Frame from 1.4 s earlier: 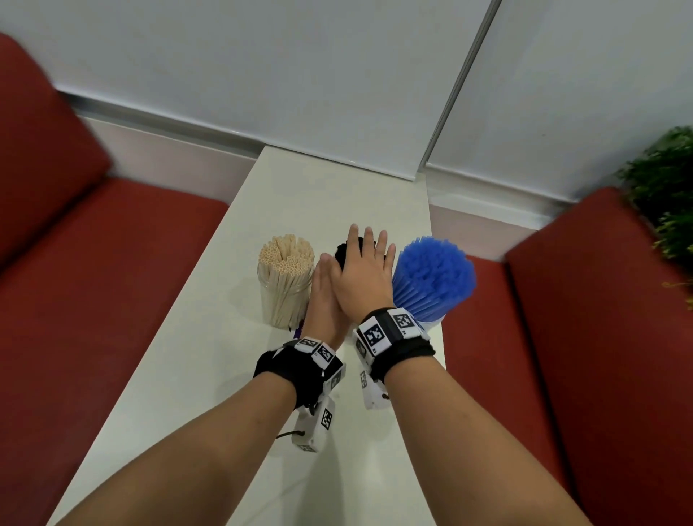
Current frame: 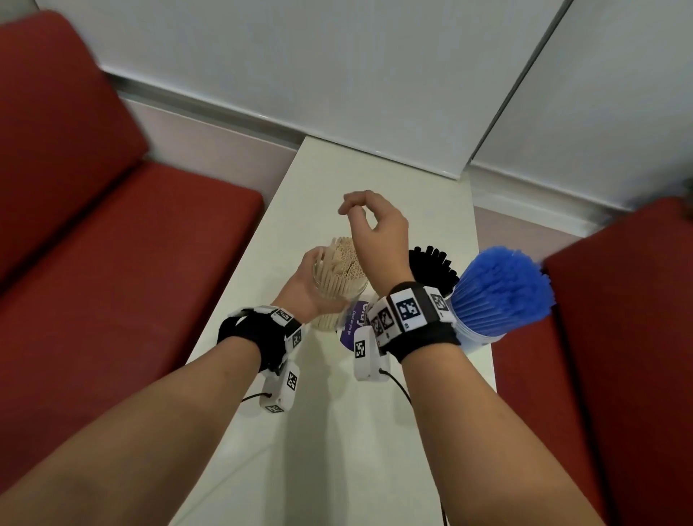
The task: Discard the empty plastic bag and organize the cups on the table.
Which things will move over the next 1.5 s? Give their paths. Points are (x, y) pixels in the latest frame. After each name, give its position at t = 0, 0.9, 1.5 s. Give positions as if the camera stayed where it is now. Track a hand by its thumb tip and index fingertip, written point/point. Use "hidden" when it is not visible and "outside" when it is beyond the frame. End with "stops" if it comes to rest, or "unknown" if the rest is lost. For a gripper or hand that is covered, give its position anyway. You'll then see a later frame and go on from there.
clear cup of wooden sticks: (337, 282) (328, 294) (326, 284)
left hand: (351, 303)/(330, 253) (342, 274)/(336, 242) (338, 308)/(309, 241)
right hand: (350, 213)/(338, 215) (305, 250)/(312, 227) (315, 237)/(336, 209)

